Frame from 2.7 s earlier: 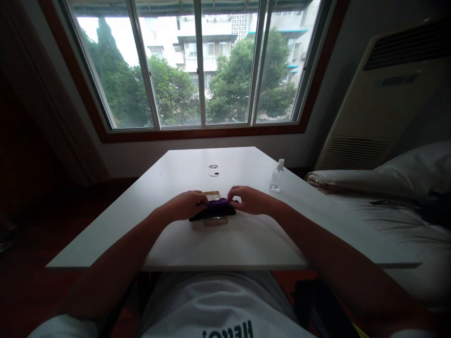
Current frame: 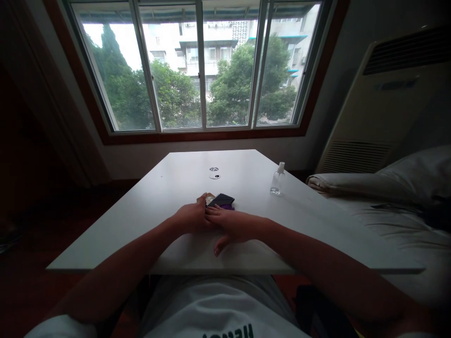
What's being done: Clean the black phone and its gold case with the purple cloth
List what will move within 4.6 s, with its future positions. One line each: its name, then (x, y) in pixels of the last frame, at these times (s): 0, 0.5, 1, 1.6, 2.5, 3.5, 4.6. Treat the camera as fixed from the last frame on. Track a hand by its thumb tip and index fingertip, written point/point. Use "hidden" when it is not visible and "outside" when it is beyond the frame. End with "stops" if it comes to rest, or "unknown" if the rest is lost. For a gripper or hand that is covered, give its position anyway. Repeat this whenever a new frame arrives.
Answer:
purple cloth: (223, 208) (217, 208) (216, 213) (217, 205) (218, 202) (215, 209) (218, 198)
black phone: (221, 201) (220, 201) (216, 202) (213, 211) (211, 211) (211, 212) (214, 210)
right hand: (217, 251)/(198, 212) (217, 243)/(204, 207) (219, 208)/(213, 206) (228, 208)/(218, 205) (216, 211)/(212, 214) (221, 212)/(210, 208) (222, 203)/(213, 201)

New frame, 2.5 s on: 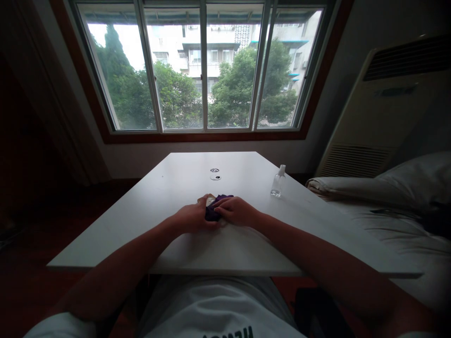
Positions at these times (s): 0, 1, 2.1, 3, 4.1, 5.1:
right hand: (218, 212)/(214, 215) (223, 213)/(213, 209) (223, 204)/(215, 202) (226, 200)/(220, 199) (226, 208)/(219, 208) (226, 216)/(217, 216)

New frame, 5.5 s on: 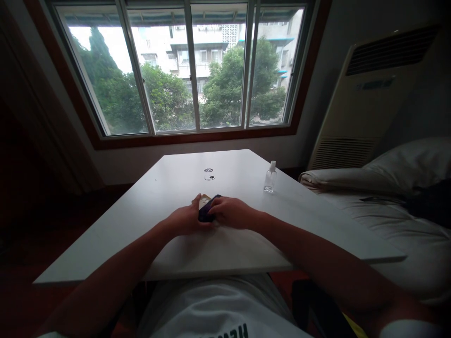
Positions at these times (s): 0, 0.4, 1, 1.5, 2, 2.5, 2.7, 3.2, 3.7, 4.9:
purple cloth: (209, 207) (220, 196) (216, 194) (209, 201) (210, 201) (212, 200) (204, 206) (215, 196) (206, 206) (207, 209)
right hand: (219, 215)/(209, 215) (225, 199)/(217, 198) (223, 201)/(214, 200) (218, 209)/(208, 209) (219, 209)/(209, 207) (218, 202)/(210, 202) (209, 212)/(203, 213) (218, 197)/(214, 197) (212, 209)/(206, 209) (215, 214)/(209, 215)

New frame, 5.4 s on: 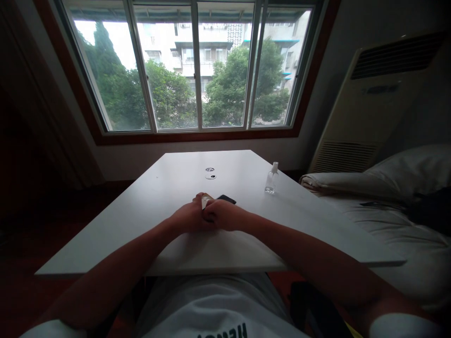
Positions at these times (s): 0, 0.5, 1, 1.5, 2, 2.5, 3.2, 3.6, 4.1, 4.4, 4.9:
purple cloth: (209, 207) (209, 206) (211, 209) (207, 215) (216, 200) (204, 205) (205, 205) (207, 205) (206, 206) (215, 198) (216, 199)
black phone: (224, 200) (209, 215) (211, 216) (225, 200) (212, 211) (208, 213) (207, 214) (209, 214) (222, 198) (214, 211) (213, 212)
right hand: (209, 220)/(206, 224) (217, 213)/(210, 213) (219, 212)/(213, 215) (208, 213)/(205, 215) (217, 206)/(220, 204) (208, 210)/(208, 210) (208, 211)/(208, 211) (210, 210)/(210, 211) (207, 216)/(209, 217) (219, 206)/(221, 207) (219, 207)/(221, 208)

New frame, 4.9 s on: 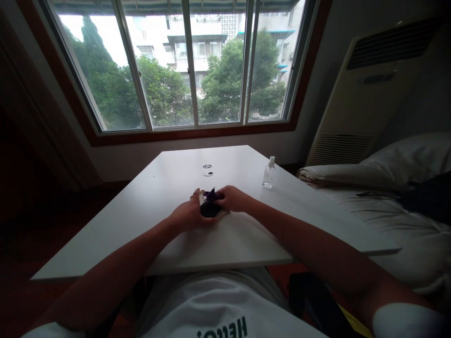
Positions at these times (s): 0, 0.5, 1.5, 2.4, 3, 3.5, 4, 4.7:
purple cloth: (212, 195) (228, 178) (241, 186) stops
black phone: (210, 208) (214, 203) (215, 181) (207, 199) (207, 201) (209, 201) (209, 196) (207, 182)
gold phone case: (219, 215) (219, 215) (219, 215) (210, 210) (209, 209) (209, 207) (209, 202) (207, 185)
left hand: (215, 220)/(198, 187) (214, 220)/(201, 188) (213, 194)/(203, 188) (190, 194)/(193, 196) (193, 195)/(191, 199) (196, 198)/(190, 199) (196, 194)/(190, 197) (196, 191)/(195, 195)
right hand: (216, 203)/(219, 204) (230, 184)/(232, 183) (207, 183)/(203, 197) (213, 194)/(212, 197) (210, 210)/(212, 205) (211, 207)/(216, 198) (213, 208)/(218, 192) (218, 182)/(220, 183)

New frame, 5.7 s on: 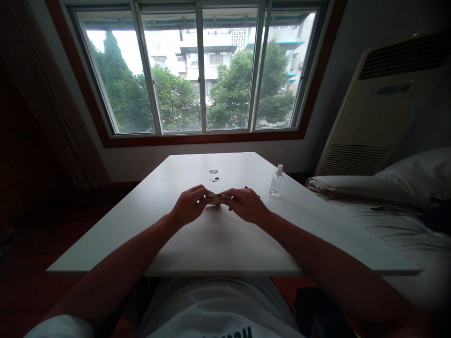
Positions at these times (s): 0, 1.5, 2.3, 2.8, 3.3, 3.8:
black phone: (216, 195) (208, 191) (211, 193) stops
gold phone case: (216, 199) (209, 211) (211, 203) (213, 206) stops
left hand: (211, 197)/(213, 198) (209, 191)/(211, 192) (210, 198)/(208, 194) (214, 208)/(208, 198) (215, 209)/(211, 195) (209, 213)/(209, 198)
right hand: (223, 200)/(220, 198) (217, 206)/(217, 188) (217, 200)/(218, 191) (220, 200)/(221, 194) (218, 210)/(217, 202) (218, 212)/(217, 196)

